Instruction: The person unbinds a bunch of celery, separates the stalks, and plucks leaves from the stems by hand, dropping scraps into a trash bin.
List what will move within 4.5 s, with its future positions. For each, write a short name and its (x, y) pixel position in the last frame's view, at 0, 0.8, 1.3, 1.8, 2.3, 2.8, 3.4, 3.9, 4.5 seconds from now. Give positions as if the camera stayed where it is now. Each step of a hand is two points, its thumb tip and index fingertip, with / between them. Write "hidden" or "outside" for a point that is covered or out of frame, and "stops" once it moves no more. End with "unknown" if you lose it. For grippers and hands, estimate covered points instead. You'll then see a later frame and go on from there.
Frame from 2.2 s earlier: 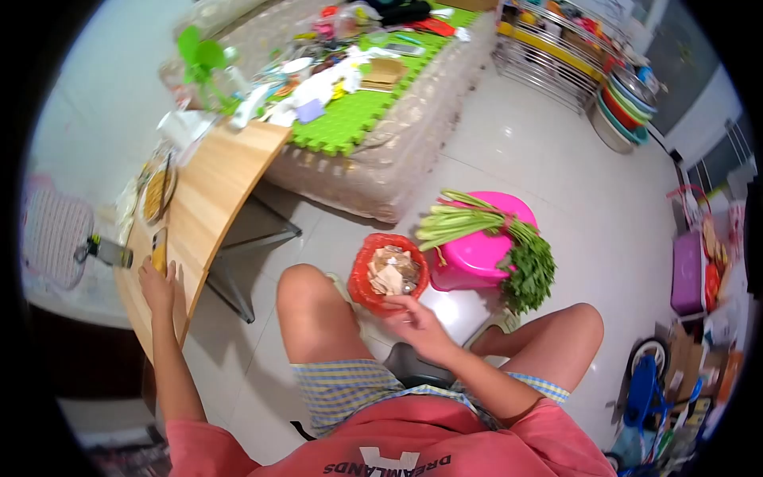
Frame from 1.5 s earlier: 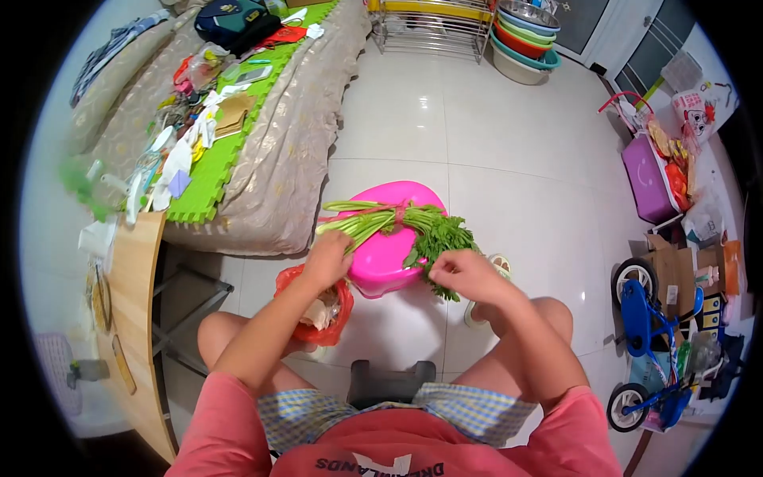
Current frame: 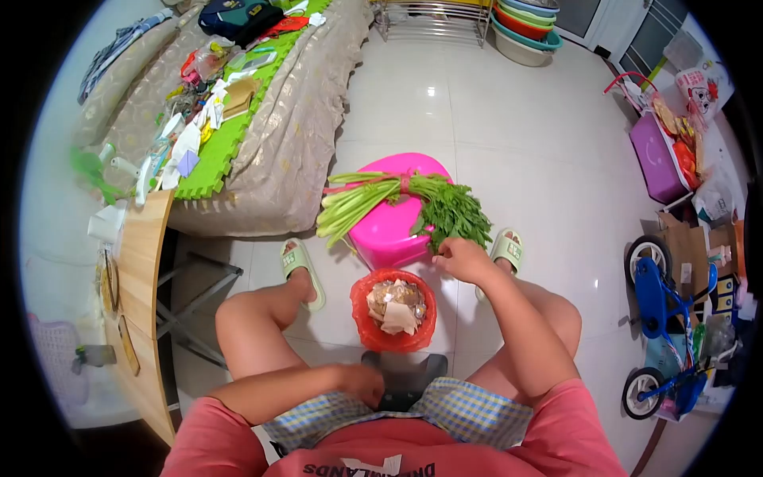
bunch of celery: (407, 191) (407, 191) (412, 194) (419, 178) (416, 169) (413, 178) (412, 188) (420, 187) (418, 187)
red plastic ribbon: (405, 184) (405, 184) (405, 184) (410, 168) (409, 161) (404, 171) (398, 183) (406, 180) (402, 175)
left hand: (371, 405)/(371, 402) (397, 401)/(390, 405) (386, 200)/(382, 175) (392, 201)/(374, 177) (389, 185)/(389, 174) (397, 194)/(390, 180) (386, 188)/(380, 187) (385, 183)/(388, 193) (374, 166)/(375, 180)
right hand: (436, 261)/(444, 256) (437, 271)/(443, 268) (413, 242)/(417, 238) (392, 185)/(389, 177) (413, 161)/(401, 160) (402, 175)/(397, 169) (408, 177)/(397, 179) (412, 172)/(400, 178) (400, 189)/(404, 171)

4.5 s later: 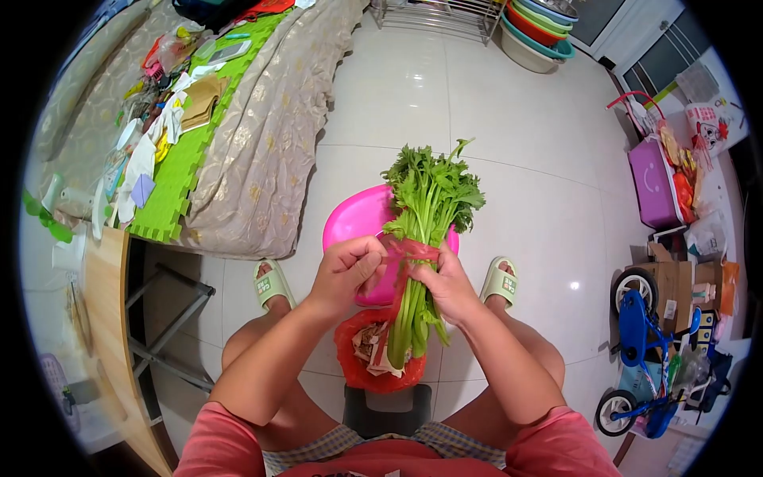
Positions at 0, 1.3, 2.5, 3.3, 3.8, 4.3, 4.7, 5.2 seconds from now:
bunch of celery: (422, 243) (456, 229) (426, 240) (422, 246) (381, 226) (329, 239) (402, 230) (387, 232)
red plastic ribbon: (411, 250) (437, 246) (420, 247) (424, 247) (439, 232) (548, 216) (494, 256) (494, 256)
left hand: (379, 251)/(379, 267) (404, 278)/(402, 293) (377, 260)/(371, 263) (415, 282)/(404, 257) (398, 274)/(388, 246) (346, 232)/(344, 225) (407, 232)/(411, 218) (386, 238)/(381, 222)
right hand: (407, 268)/(410, 235) (437, 245)/(451, 218) (427, 278)/(422, 224) (454, 226)/(407, 234) (480, 229)/(449, 241) (528, 220)/(525, 219) (411, 268)/(402, 264) (407, 262)/(408, 265)

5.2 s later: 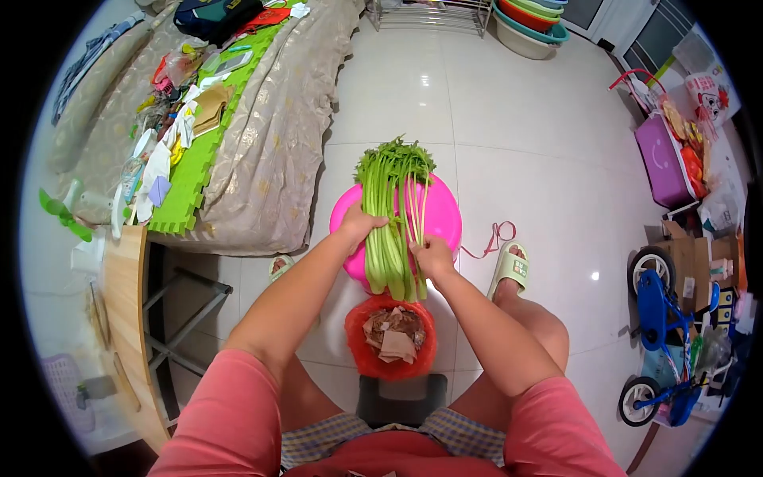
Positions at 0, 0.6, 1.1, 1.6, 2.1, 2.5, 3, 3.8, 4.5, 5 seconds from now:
bunch of celery: (383, 209) (373, 188) stops
pink plastic stool: (397, 229) (398, 208) (395, 204) stops
single leafy celery stalk: (416, 227) (420, 213) (419, 204) (451, 232) (436, 280) (394, 278) (389, 251) (425, 241) (413, 248) (408, 236)
left hand: (387, 219)/(382, 206) (368, 218)/(348, 204) (355, 232)/(349, 219) (366, 341)/(355, 336) (402, 321)/(403, 313) (401, 307)/(402, 302) (380, 267)/(382, 254) (398, 309)/(403, 297) (407, 314)/(410, 306) (389, 280)/(389, 267)
right hand: (410, 243)/(412, 246) (410, 242)/(411, 237) (416, 203)/(414, 192) (435, 260)/(425, 231) (441, 282)/(416, 249) (398, 305)/(386, 268) (385, 277)/(380, 261) (425, 239)/(425, 212) (390, 274)/(393, 247) (400, 282)/(403, 262)

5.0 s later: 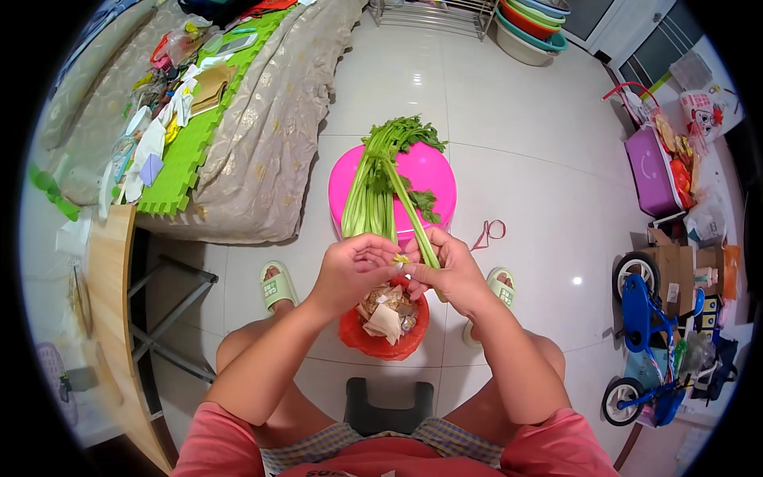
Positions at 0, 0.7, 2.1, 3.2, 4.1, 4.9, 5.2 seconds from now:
single leafy celery stalk: (416, 223) (411, 218) (424, 212) (407, 234) (412, 241) (430, 262) (410, 261)
left hand: (395, 267)/(395, 254) (390, 269)/(400, 252) (393, 269)/(392, 268) (390, 298)/(386, 291) (381, 269)/(393, 266) (415, 311)/(416, 305) (406, 255)/(411, 244)
right hand: (407, 269)/(410, 250) (412, 266)/(407, 248) (416, 267)/(415, 251) (410, 293)/(409, 276) (394, 312)/(409, 291) (431, 266)/(417, 255) (412, 271)/(399, 266)

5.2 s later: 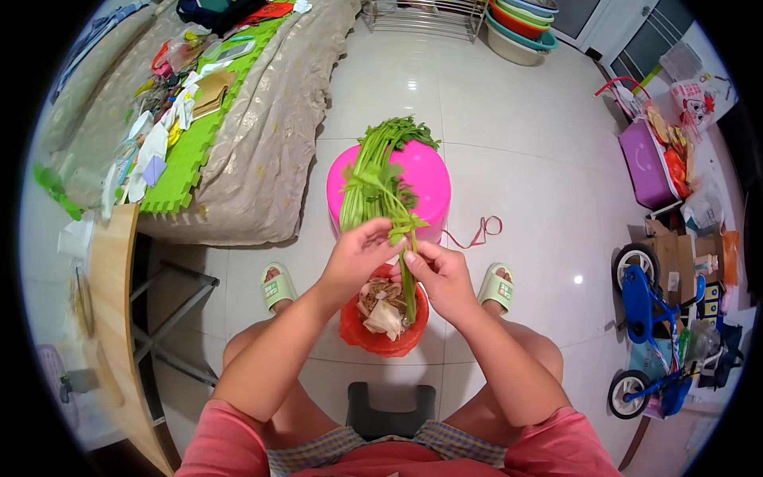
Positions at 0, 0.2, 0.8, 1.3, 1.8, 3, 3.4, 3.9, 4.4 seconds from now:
single leafy celery stalk: (404, 244) (397, 224) (389, 229) (403, 237) (402, 264) (396, 267) (397, 266) (394, 256) (406, 249)
left hand: (400, 237)/(405, 229) (403, 226)/(406, 221) (387, 232)/(391, 199) (343, 234)/(350, 229) (390, 253)/(385, 235) (386, 253)/(389, 239) (389, 251)/(388, 243) (388, 250)/(379, 246) (375, 293)/(381, 283)
right hand: (406, 254)/(394, 250) (413, 229)/(397, 233) (408, 230)/(395, 245) (421, 233)/(414, 238) (425, 232)/(416, 237) (405, 244)/(405, 247) (406, 243)/(405, 247) (398, 250)/(401, 253) (426, 231)/(420, 240)

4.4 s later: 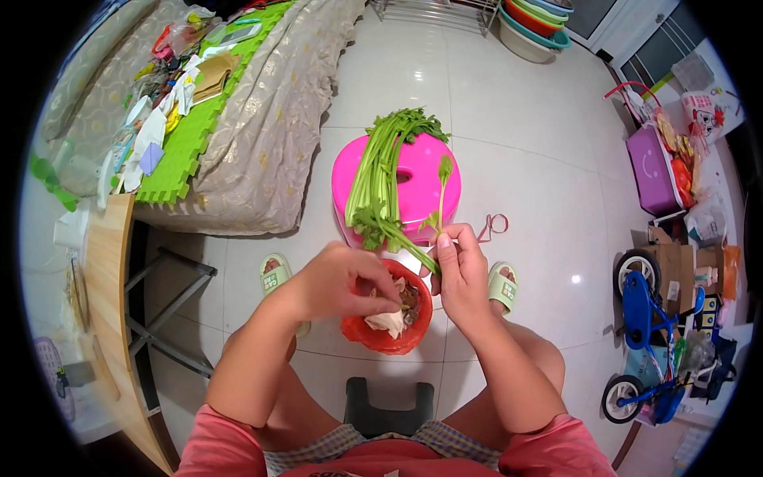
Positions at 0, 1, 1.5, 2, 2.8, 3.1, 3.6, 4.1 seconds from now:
trash bin with red liner: (386, 311) (386, 311) (386, 311) (386, 311) (386, 311) (389, 306) (399, 289) (396, 303)
single leafy celery stalk: (420, 253) (404, 277) (402, 275) (405, 268) (427, 243) (442, 238) (449, 249) (409, 268)
left hand: (387, 301)/(394, 290) (392, 263)/(400, 244) (392, 263)/(395, 250) (395, 264)/(397, 255) (389, 297)/(393, 290) (365, 327)/(353, 321) (362, 295)/(354, 288) (404, 242)/(403, 234)
right hand: (442, 236)/(435, 244) (411, 256)/(409, 264) (407, 257)/(407, 267) (406, 263)/(409, 267) (446, 237)/(440, 239) (462, 235)/(457, 239) (466, 241)/(462, 246) (420, 265)/(422, 272)

